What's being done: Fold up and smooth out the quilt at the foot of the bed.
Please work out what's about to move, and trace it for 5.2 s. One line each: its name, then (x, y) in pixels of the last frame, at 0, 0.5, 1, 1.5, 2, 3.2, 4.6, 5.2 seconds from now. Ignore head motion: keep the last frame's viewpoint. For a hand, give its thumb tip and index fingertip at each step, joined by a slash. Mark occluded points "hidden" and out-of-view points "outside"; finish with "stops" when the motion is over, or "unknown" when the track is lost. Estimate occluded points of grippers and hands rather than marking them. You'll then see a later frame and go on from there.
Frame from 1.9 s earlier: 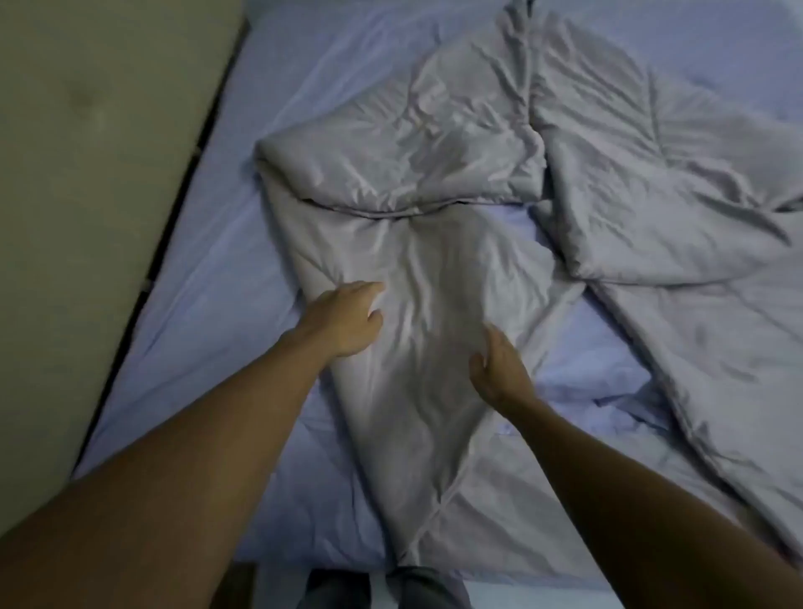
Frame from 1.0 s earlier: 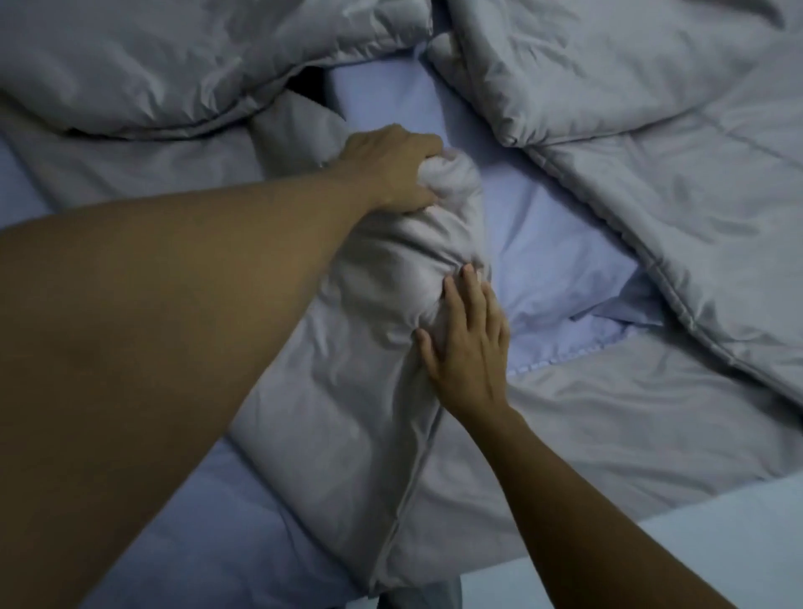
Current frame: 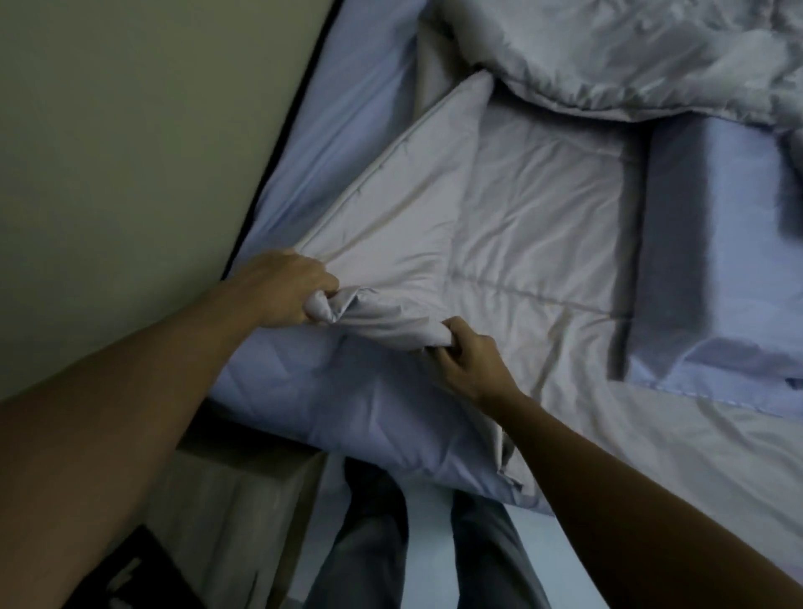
grey satin quilt: (540, 213) (385, 277) (392, 286) outside outside outside outside outside
left hand: (319, 323)/(311, 310) (183, 385)/(190, 379) (264, 374)/(264, 343) (275, 375)/(284, 347) (602, 467)/(597, 430) outside outside outside
right hand: (434, 345)/(438, 339) (315, 416)/(311, 397) (339, 383)/(344, 344) (379, 408)/(373, 367) (722, 515)/(721, 453) outside outside outside

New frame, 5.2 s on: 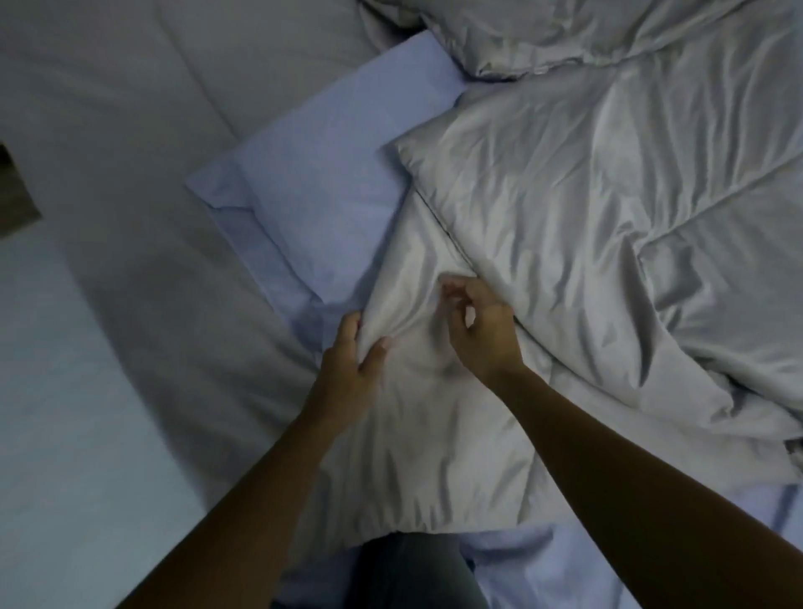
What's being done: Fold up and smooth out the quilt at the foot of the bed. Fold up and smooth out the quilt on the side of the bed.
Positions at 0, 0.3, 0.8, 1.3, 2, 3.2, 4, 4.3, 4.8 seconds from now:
grey satin quilt: (464, 251) (469, 238) (491, 257) (462, 480) outside (453, 260) stops
left hand: (385, 336)/(370, 318) (351, 419)/(356, 388) (334, 538)/(342, 535) outside outside outside outside outside outside
right hand: (458, 302)/(447, 279) (415, 291)/(386, 259) (417, 299)/(406, 268) (580, 607)/(630, 559) outside outside outside outside outside

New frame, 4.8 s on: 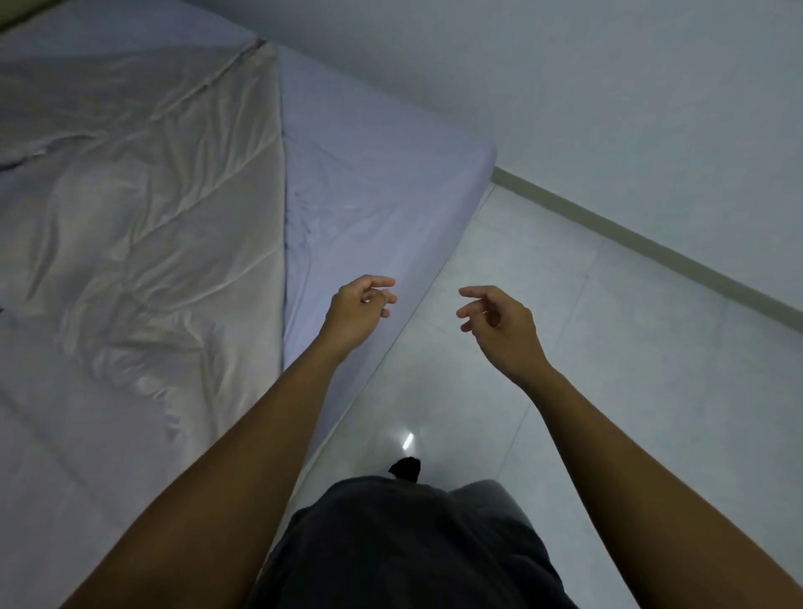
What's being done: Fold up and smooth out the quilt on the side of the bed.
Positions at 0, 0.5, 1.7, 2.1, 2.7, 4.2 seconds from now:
grey satin quilt: (125, 264) (125, 264) (125, 264) (125, 264) (123, 311) (197, 232)
left hand: (380, 295)/(394, 286) (412, 170)/(416, 161) (167, 182)/(165, 181) (81, 241)/(78, 240) (134, 299)/(115, 314) (354, 140)/(316, 167)
right hand: (482, 312)/(464, 294) (494, 178)/(481, 168) (201, 108)/(188, 107) (83, 155)/(70, 164) (14, 237)/outside (348, 99)/(331, 87)

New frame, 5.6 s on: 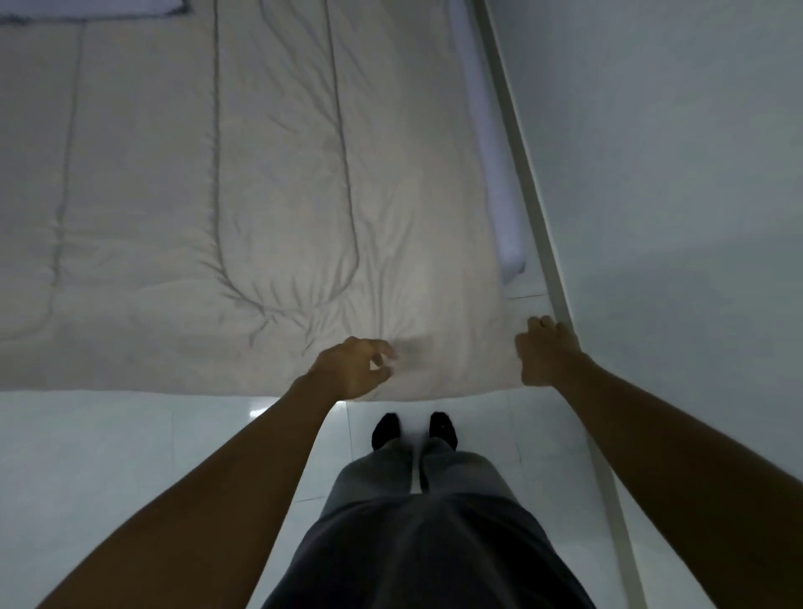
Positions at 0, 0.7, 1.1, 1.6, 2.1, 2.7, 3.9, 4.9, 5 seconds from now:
grey satin quilt: (251, 176) (251, 176) (251, 176) (251, 176) (251, 176) (251, 176) (251, 176) (251, 176) outside
left hand: (393, 373)/(394, 359) (465, 294)/(464, 288) (576, 187)/(578, 184) (589, 63)/(585, 66) outside outside outside outside outside
right hand: (526, 371)/(525, 345) (532, 309)/(525, 296) (606, 182)/(612, 170) (649, 71)/(648, 61) outside outside outside outside outside

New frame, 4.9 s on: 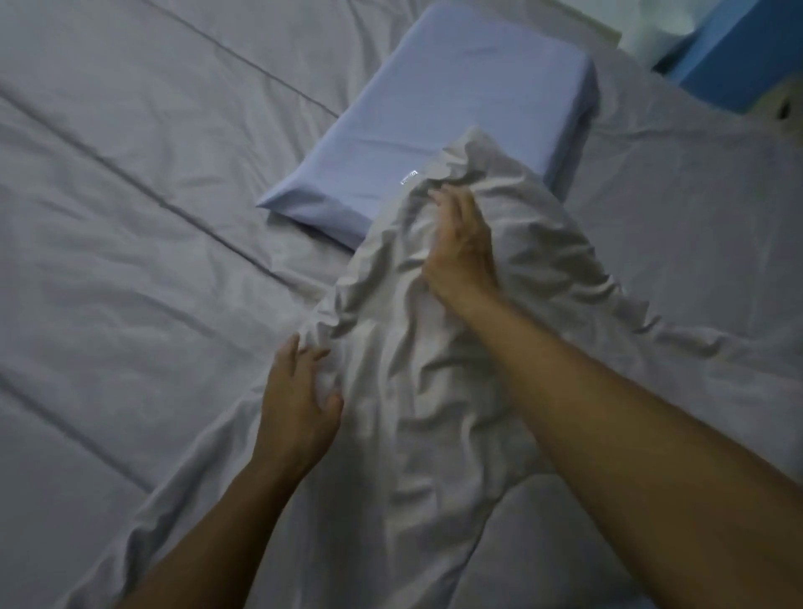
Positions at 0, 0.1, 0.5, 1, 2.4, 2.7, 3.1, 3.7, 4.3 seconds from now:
grey satin quilt: (339, 276) (338, 276) (346, 303) (322, 302) outside outside outside outside outside
left hand: (338, 396)/(323, 354) (337, 393)/(312, 342) (353, 381)/(331, 369) (341, 556)/(343, 506) unknown
right hand: (446, 246)/(438, 201) (451, 218)/(447, 164) (445, 243)/(455, 212) (488, 433)/(491, 414) unknown

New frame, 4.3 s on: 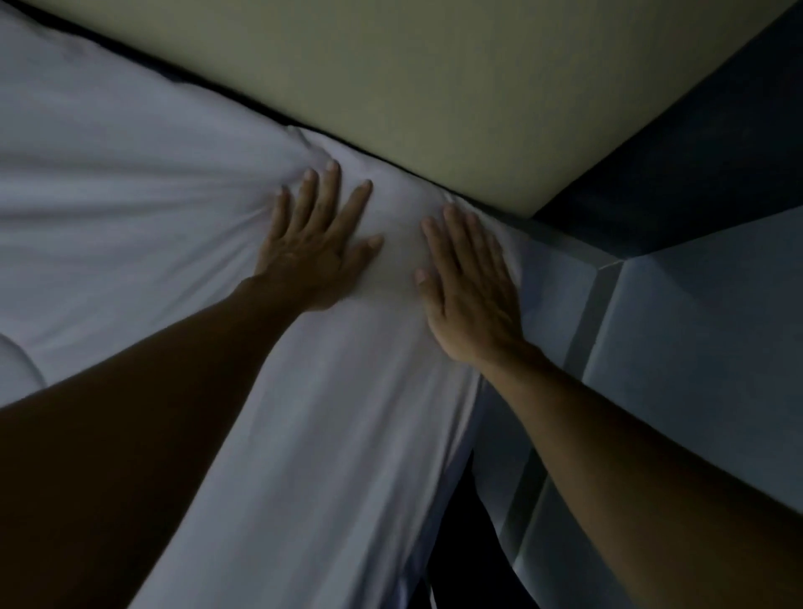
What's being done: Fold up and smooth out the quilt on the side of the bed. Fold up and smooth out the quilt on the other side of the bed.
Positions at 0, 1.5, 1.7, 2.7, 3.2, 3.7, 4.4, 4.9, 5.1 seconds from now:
grey satin quilt: (188, 251) (80, 287) (97, 317) (97, 317) (97, 317) (97, 317) (97, 317) outside outside
left hand: (377, 237)/(362, 180) (324, 260)/(311, 195) (265, 354)/(258, 304) unknown
right hand: (425, 271)/(437, 221) (483, 273)/(502, 252) (454, 347)/(461, 309) outside unknown

